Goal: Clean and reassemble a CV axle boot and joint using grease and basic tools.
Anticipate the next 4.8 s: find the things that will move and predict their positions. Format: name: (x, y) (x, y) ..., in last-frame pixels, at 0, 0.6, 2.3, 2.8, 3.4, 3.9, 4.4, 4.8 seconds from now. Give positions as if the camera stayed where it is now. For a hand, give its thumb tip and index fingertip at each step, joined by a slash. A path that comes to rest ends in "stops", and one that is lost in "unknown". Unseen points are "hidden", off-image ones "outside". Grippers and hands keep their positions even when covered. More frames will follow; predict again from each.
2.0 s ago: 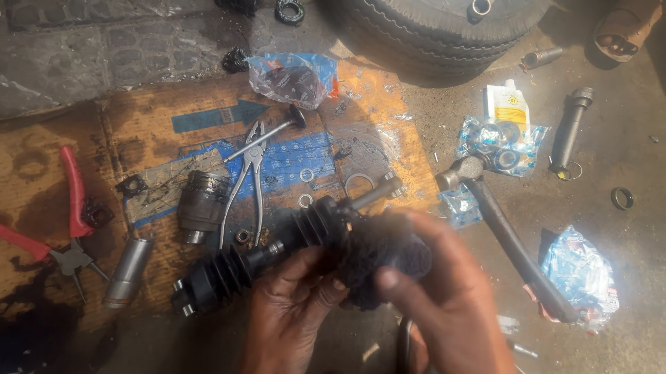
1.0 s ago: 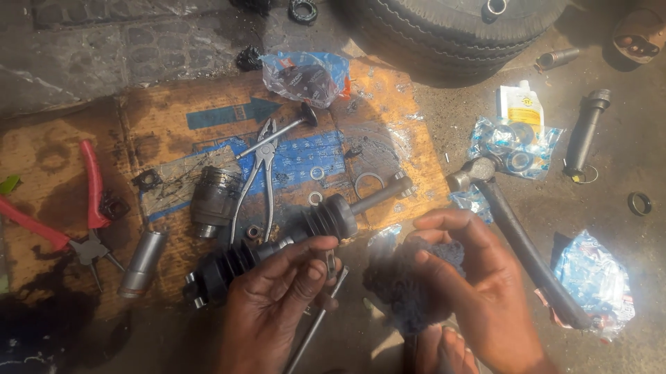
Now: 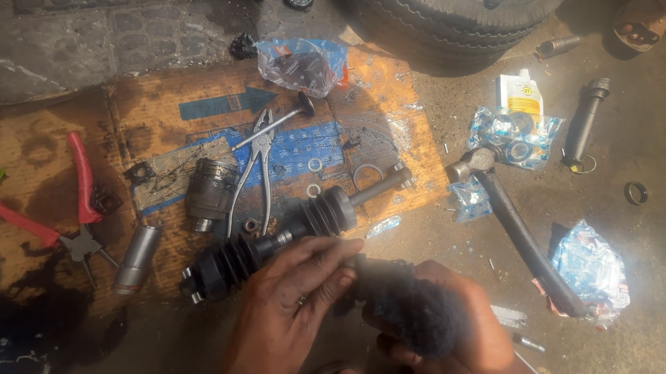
dark blue cleaning rag: (414, 309) (392, 293) hidden hidden (474, 242) (408, 200) (416, 222) (434, 214)
small square metal joint block: (356, 264) hidden hidden hidden hidden (324, 176) stops
small square metal joint block: (351, 142) (351, 142) (351, 142) (437, 70) (567, 19) (546, 79) (527, 135) (512, 178)
left hand: (349, 275)/(359, 246) (354, 267)/(366, 246) (302, 184)/(309, 149) (365, 152)/(356, 126) (379, 167)/(380, 157) (420, 246)/(421, 225) (421, 247)/(420, 219) (366, 230)/(370, 214)
right hand: (395, 343)/(410, 281) (380, 296)/(377, 266) unknown

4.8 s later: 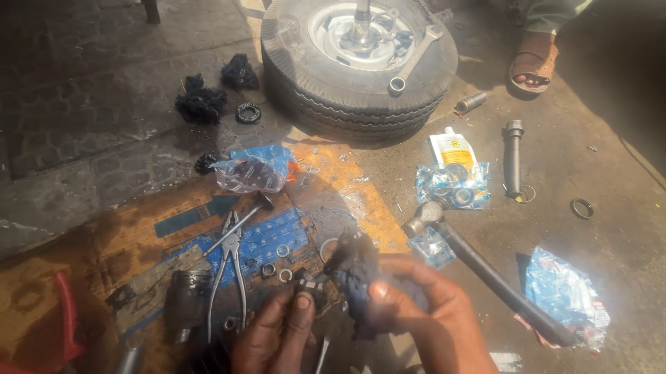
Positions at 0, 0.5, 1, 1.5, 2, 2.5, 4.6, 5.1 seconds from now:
dark blue cleaning rag: (366, 280) (397, 291) (386, 316) (385, 313) (366, 307) (326, 298) (274, 343) hidden
small square metal joint block: (310, 287) (329, 304) (337, 297) (358, 287) hidden hidden (365, 330) (327, 329)
left hand: (312, 306)/(317, 288) (323, 309)/(340, 298) (318, 304)/(333, 296) (350, 326)/(332, 280) (368, 319)/(347, 278) (321, 291)/(302, 262) (274, 340)/(275, 301) (317, 335)/(313, 314)
right hand: (373, 285)/(372, 277) (385, 291)/(391, 265) (389, 318)/(375, 283) (387, 290)/(375, 282) (389, 299)/(373, 284) (379, 328)/(377, 317) (365, 332)/(362, 324) (342, 340)/(334, 324)

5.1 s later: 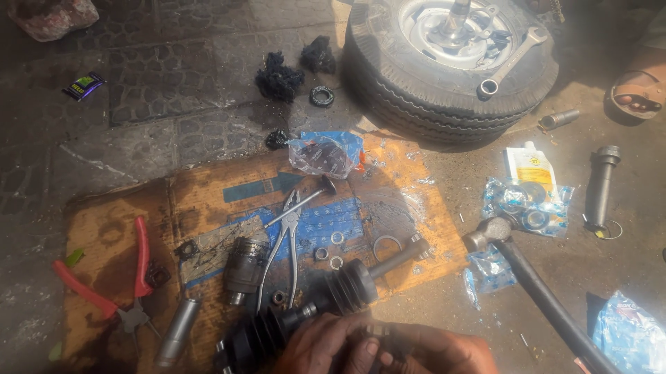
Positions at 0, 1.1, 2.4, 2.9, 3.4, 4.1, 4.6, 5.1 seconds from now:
dark blue cleaning rag: hidden (414, 306) (382, 340) (362, 363) (357, 366) (354, 351) stops
small square metal joint block: (322, 253) (322, 253) (322, 253) (322, 253) (322, 253) (322, 253) (319, 233) hidden
small square metal joint block: (381, 337) (380, 330) (350, 334) hidden hidden hidden hidden hidden
left hand: (368, 340)/(364, 319) (371, 331)/(373, 319) (350, 343)/(349, 320) (350, 364)/(346, 329) outside/(358, 343) outside/(231, 368) unknown
right hand: (393, 351)/(384, 333) (425, 295)/(434, 281) (392, 331)/(386, 305) (390, 352)/(383, 312) (385, 343)/(375, 317) (358, 279)/(352, 264) (315, 239)/(312, 236) (337, 262)/(334, 249)

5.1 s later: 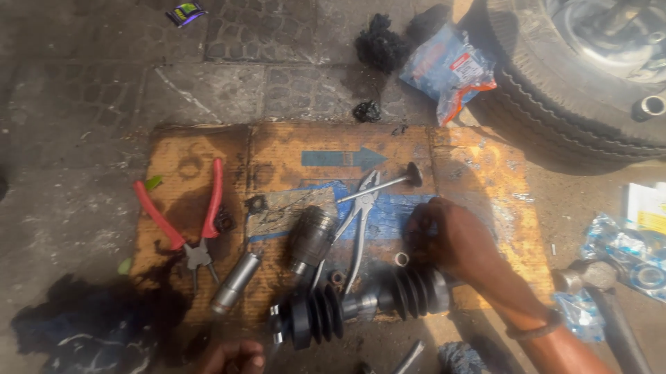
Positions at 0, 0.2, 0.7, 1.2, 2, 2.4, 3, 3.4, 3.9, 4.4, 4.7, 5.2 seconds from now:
CV axle shaft with black rubber boots: (375, 302) (375, 302) (375, 302) (375, 302) (375, 302) (373, 288) stops
left hand: (259, 353)/(250, 348) (273, 359)/(272, 341) (260, 296)/(258, 282) (280, 344)/(276, 285) (278, 341)/(262, 289) (280, 334)/(255, 299) (276, 341)/(256, 283) (273, 331)/(268, 274) (269, 333)/(266, 279) (272, 312)/(260, 280) (276, 296)/(271, 282) (257, 279)/(251, 290)
right hand: (413, 247)/(412, 233) (375, 284)/(370, 280) (343, 297)/(335, 267) (349, 286)/(341, 267) (277, 292)/(271, 263) (265, 302)/(263, 293) (286, 307)/(271, 299) (329, 301)/(312, 273) (352, 315)/(335, 280) stops

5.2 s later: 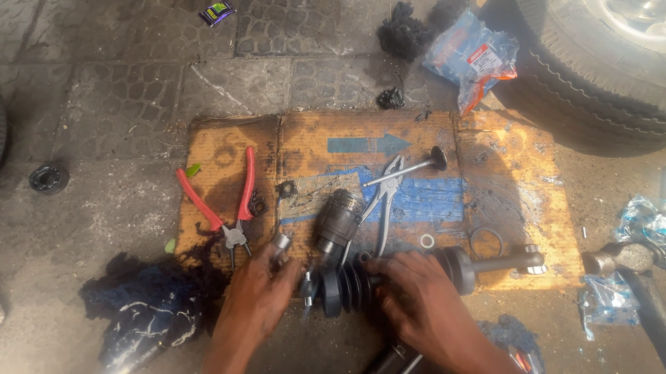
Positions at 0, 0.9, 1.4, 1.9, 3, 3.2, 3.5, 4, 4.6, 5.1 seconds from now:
small square metal joint block: (293, 272) (286, 269) (291, 278) (288, 284) (293, 279) (286, 280) (282, 284) hidden hidden hidden
left hand: (294, 263)/(288, 273) (308, 287)/(296, 276) (308, 294)/(297, 280) (313, 302)/(298, 295) (312, 296)/(301, 291) (306, 303)/(300, 288) (302, 301)/(301, 288) (301, 299)/(309, 294) (297, 297)/(308, 298) (297, 291)/(308, 290)
right hand: (388, 300)/(370, 262) (382, 318)/(373, 278) (381, 318)/(373, 281) (381, 314)/(373, 278) (381, 312)/(372, 278) (382, 312)/(372, 278) (381, 311)/(372, 277) (326, 310)/(319, 277) (317, 303)/(316, 292) (313, 286)/(316, 279)

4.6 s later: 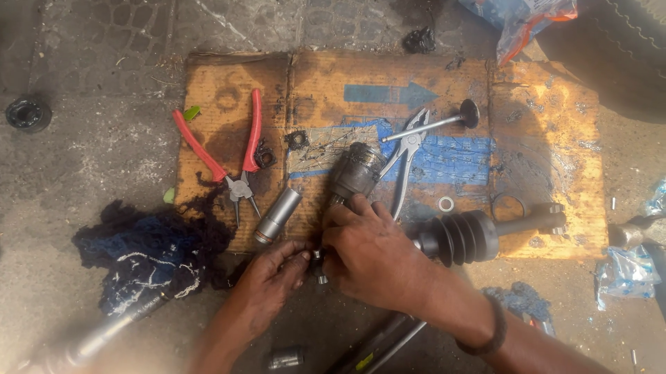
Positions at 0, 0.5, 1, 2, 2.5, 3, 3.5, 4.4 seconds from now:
small square metal joint block: hidden hidden (294, 281) (317, 269) hidden hidden hidden hidden
left hand: (307, 257)/(317, 258) (308, 251)/(318, 250) (291, 287)/(305, 275) (327, 270)/(329, 269) (327, 280)/(316, 223) (310, 278)/(325, 231) (306, 228)/(323, 230) (317, 281)/(304, 269)
right hand: (330, 264)/(329, 253) (327, 247)/(330, 239) (346, 230)/(347, 220) (401, 235)/(397, 229) (396, 239)/(395, 231) (397, 237)/(398, 229) (396, 243)/(393, 234) (336, 288)/(337, 276)

